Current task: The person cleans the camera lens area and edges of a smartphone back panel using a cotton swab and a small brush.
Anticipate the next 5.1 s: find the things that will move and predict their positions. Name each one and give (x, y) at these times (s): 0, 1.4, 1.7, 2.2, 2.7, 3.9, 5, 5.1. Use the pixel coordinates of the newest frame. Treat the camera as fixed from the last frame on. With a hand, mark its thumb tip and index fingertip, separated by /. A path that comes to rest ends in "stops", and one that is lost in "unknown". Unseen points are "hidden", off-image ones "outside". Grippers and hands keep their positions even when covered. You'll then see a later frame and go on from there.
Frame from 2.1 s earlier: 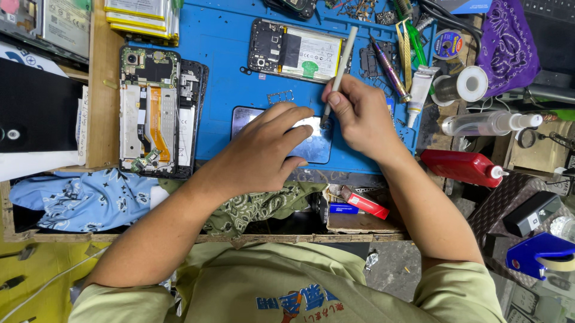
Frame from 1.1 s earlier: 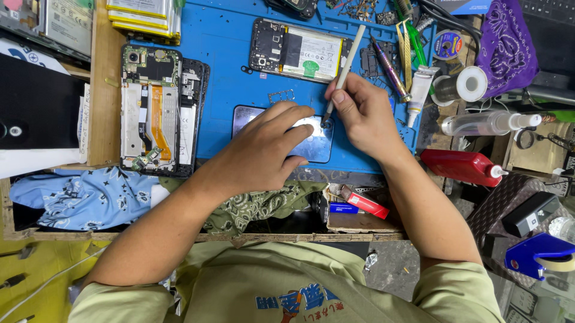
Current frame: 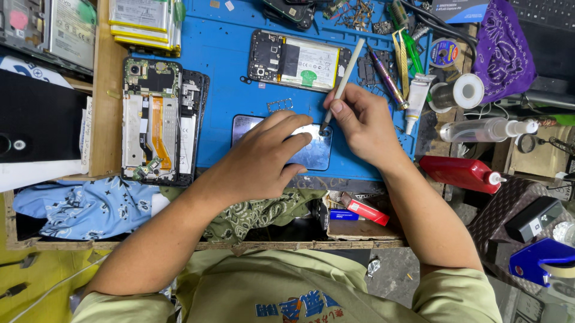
white-handled craft knife: (342, 85) (336, 87) (340, 86) (337, 86) stops

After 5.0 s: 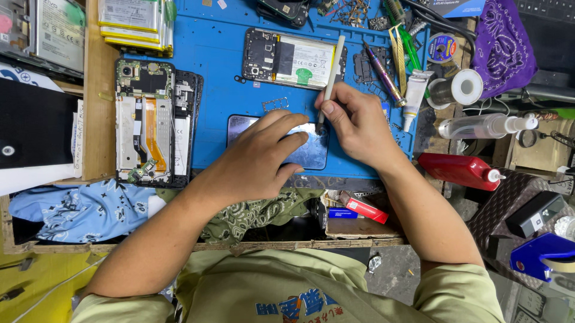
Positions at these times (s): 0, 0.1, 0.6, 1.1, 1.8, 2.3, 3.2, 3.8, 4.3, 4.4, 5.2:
white-handled craft knife: (331, 83) (330, 84) (335, 81) (333, 83) (328, 85) (327, 86) (322, 89) (323, 88) (327, 87) (326, 86) (358, 93)
right hand: (322, 104)/(320, 105) (324, 104)/(321, 105) (325, 101)/(321, 102) (325, 101)/(320, 103) (323, 103)/(319, 105) (321, 104)/(318, 107) (320, 108)/(317, 110) (320, 107)/(319, 110) (323, 108)/(319, 110) (324, 104)/(321, 109) (343, 107)/(340, 106)

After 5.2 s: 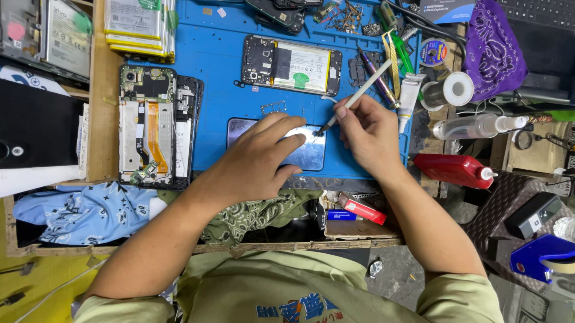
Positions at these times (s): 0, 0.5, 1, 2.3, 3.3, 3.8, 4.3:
white-handled craft knife: (355, 97) (354, 97) (359, 96) (343, 132) (417, 125) (373, 165) (349, 135)
right hand: (341, 110)/(337, 109) (339, 111)/(335, 111) (346, 110)/(341, 109) (345, 136)/(343, 130) (393, 119)/(375, 118) (362, 159)/(359, 147) (366, 157)/(355, 133)

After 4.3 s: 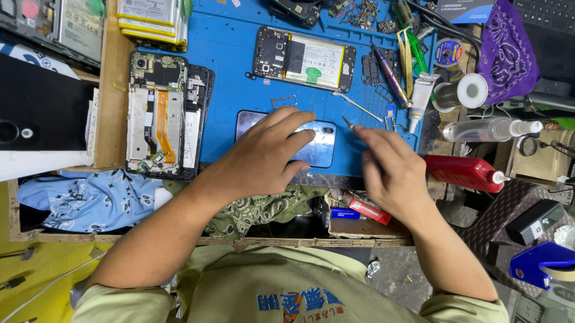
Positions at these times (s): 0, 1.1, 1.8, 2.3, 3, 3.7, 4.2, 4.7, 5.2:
white-handled craft knife: (358, 132) (343, 137) (338, 131) (337, 127) (334, 124) (335, 125) (340, 134) (338, 133) (336, 125)
right hand: (374, 155)/(364, 129) (364, 156)/(349, 135) (370, 144)/(347, 129) (372, 139)/(347, 122) (359, 129)/(339, 119) (361, 123)/(339, 119) (371, 156)/(349, 131) (367, 152)/(345, 128) (361, 132)/(341, 116)

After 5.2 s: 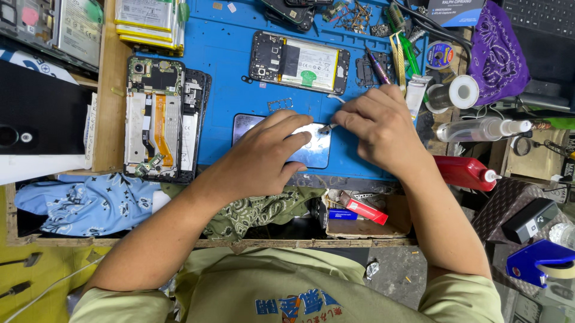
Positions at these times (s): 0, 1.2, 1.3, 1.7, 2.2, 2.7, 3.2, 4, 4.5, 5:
white-handled craft knife: (333, 126) (409, 42) (412, 40) (409, 52) (375, 136) (348, 201) (354, 164) (354, 177) (348, 181) (352, 184)
green toothbrush: (409, 52) (402, 40) (403, 38) (399, 35) (327, 169) (331, 174) (347, 138) (345, 151) (335, 154) (338, 155)
left hand: (301, 170)/(310, 139) (303, 174)/(310, 143) (303, 174)/(310, 144) (300, 172)/(307, 142) (300, 172)/(308, 130) (300, 170)/(311, 123) (301, 171)/(316, 109) (301, 170)/(315, 119) stops
right hand: (358, 133)/(338, 117) (418, 60)/(416, 51) (420, 53)/(420, 49) (407, 56)/(410, 43) (356, 192)/(344, 163) (351, 208)/(342, 177) (356, 173)/(352, 142) (357, 186)/(352, 155) (355, 188)/(348, 156) (362, 185)/(357, 154)

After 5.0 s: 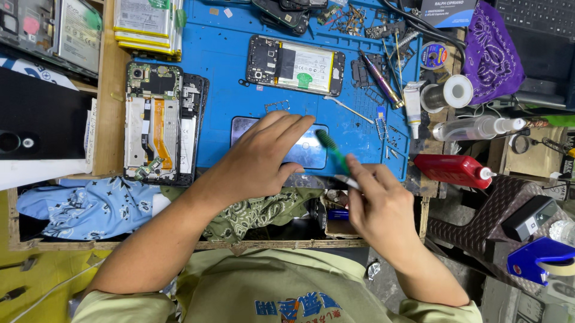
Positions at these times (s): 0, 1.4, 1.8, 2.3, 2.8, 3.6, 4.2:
white-handled craft knife: (350, 182) (356, 152) (352, 151) (352, 153) (354, 149) (353, 149) (334, 155)
green toothbrush: (336, 154) (364, 130) stops
glossy blue phone back panel: (279, 143) (281, 144) (281, 144) (280, 145) (284, 148) (295, 171) (301, 168)
left hand: (301, 172)/(312, 119) (300, 176)/(311, 128) (300, 177)/(311, 125) (289, 179)/(313, 122) (297, 145)/(306, 117) (286, 163)/(302, 144) (323, 187)/(307, 148)
right hand: (360, 184)/(355, 152) (331, 167)/(338, 153) (325, 170)/(331, 154) (322, 170)/(332, 152) (321, 170)/(334, 153) (352, 171)/(345, 159) (343, 185)/(337, 157)

